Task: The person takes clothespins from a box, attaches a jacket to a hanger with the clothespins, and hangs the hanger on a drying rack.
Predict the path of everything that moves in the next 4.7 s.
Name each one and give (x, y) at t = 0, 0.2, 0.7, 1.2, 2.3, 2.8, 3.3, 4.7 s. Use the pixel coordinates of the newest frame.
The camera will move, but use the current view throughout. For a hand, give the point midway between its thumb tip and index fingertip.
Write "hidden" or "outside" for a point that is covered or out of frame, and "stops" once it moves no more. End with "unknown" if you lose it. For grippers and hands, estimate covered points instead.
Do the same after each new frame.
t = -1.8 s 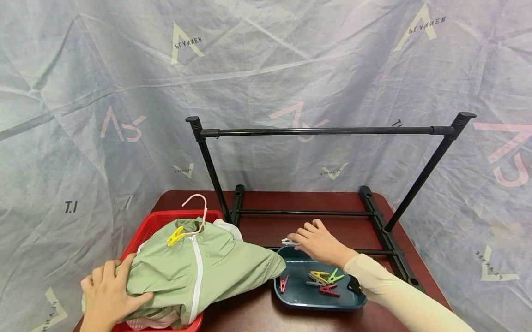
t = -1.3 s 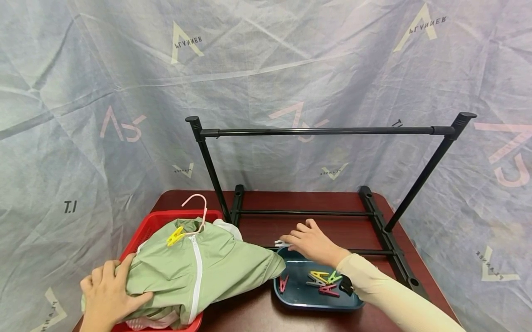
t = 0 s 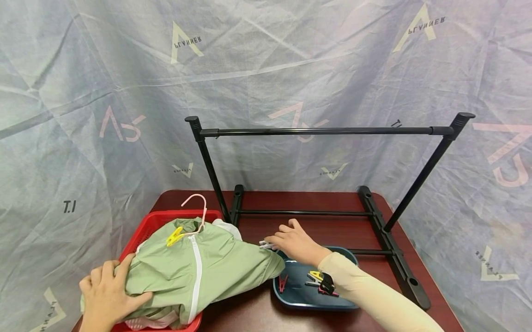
white clothespin: (266, 244) (263, 245) (261, 245) (257, 247) (255, 247) (253, 242) (253, 237) (252, 234)
right hand: (269, 246) (267, 245) (264, 246) (260, 247) (254, 248) (254, 249) (259, 252) (257, 262)

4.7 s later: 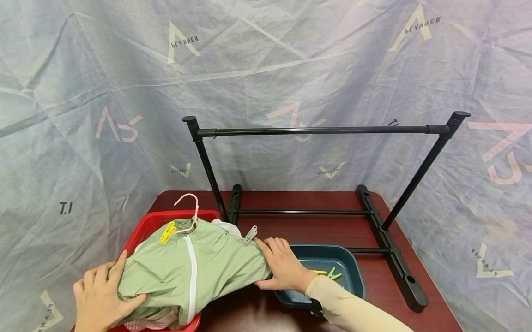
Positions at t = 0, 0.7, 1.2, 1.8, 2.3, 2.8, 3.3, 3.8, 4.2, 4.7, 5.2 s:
white clothespin: (250, 234) (251, 236) (253, 238) (255, 239) (259, 240) (266, 241) (278, 238) (286, 238) (293, 235) (301, 234) (307, 234)
green and white jacket on a pink hanger: (188, 269) (188, 270) (190, 269) (191, 269) (192, 267) (194, 265) (201, 260) (206, 254) (212, 250) (220, 246) (226, 243)
left hand: (136, 275) (135, 273) (140, 270) (141, 270) (139, 268) (134, 267) (135, 268) (133, 269) (136, 270) (137, 268) (144, 266)
right hand: (256, 262) (257, 264) (260, 267) (261, 269) (263, 271) (269, 271) (277, 269) (283, 266) (289, 264) (294, 261) (299, 261)

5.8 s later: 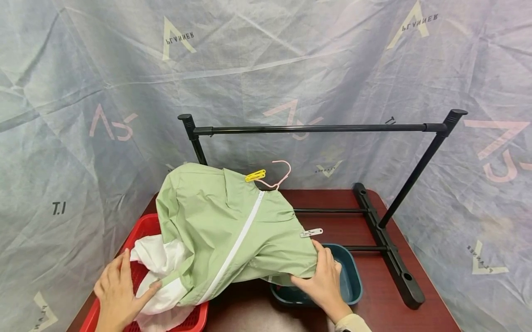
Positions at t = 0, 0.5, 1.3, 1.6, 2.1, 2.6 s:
white clothespin: (311, 233) (316, 236) (321, 246) (321, 247) stops
left hand: (145, 267) (153, 271) (161, 278) (164, 278) stops
right hand: (303, 258) (307, 261) (311, 271) (311, 272) stops

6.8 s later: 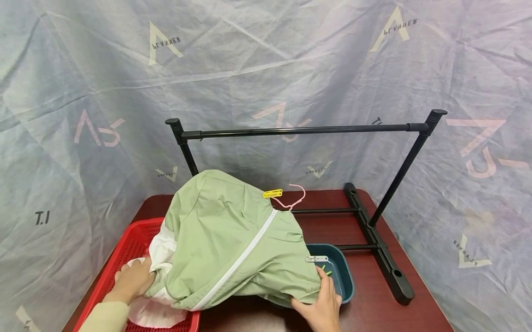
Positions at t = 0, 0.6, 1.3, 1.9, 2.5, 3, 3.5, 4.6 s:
white clothespin: (317, 259) (318, 258) (322, 256) (329, 253) (335, 251) (340, 250) (345, 250) (353, 251)
green and white jacket on a pink hanger: (235, 248) (237, 247) (241, 243) (249, 239) (257, 236) (265, 234) (272, 234) (285, 232)
left hand: (152, 267) (147, 263) (148, 254) (165, 244) (183, 239) (203, 236) (219, 235) (251, 231)
right hand: (305, 283) (306, 282) (310, 280) (316, 277) (321, 274) (326, 273) (330, 273) (337, 272)

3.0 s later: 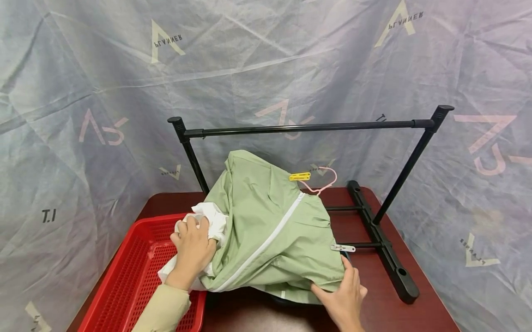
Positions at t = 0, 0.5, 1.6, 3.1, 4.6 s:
white clothespin: (343, 248) (348, 248) (357, 250) (372, 251) (386, 252)
green and white jacket on a pink hanger: (268, 232) (275, 232) (288, 231) (306, 231) (318, 231)
left hand: (206, 234) (222, 233) (254, 229) (292, 233) (309, 235)
right hand: (329, 271) (333, 271) (341, 270) (354, 271) (367, 271)

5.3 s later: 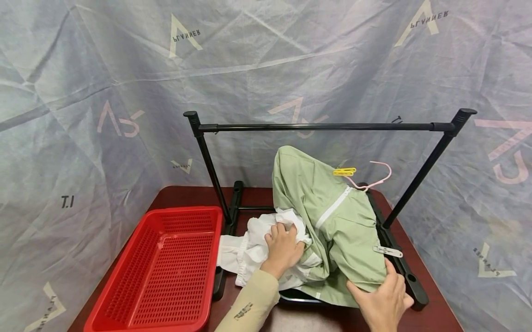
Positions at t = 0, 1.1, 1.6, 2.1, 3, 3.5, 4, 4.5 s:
white clothespin: (387, 251) (375, 240) (372, 238) (370, 236) (364, 228) (360, 224) stops
green and white jacket on a pink hanger: (318, 233) (306, 234) (305, 235) (304, 235) (301, 237) stops
left hand: (299, 237) (274, 240) (269, 241) (266, 243) (262, 246) stops
right hand: (369, 273) (362, 262) (357, 264) (358, 259) (360, 244) (362, 238) (365, 236) (366, 236)

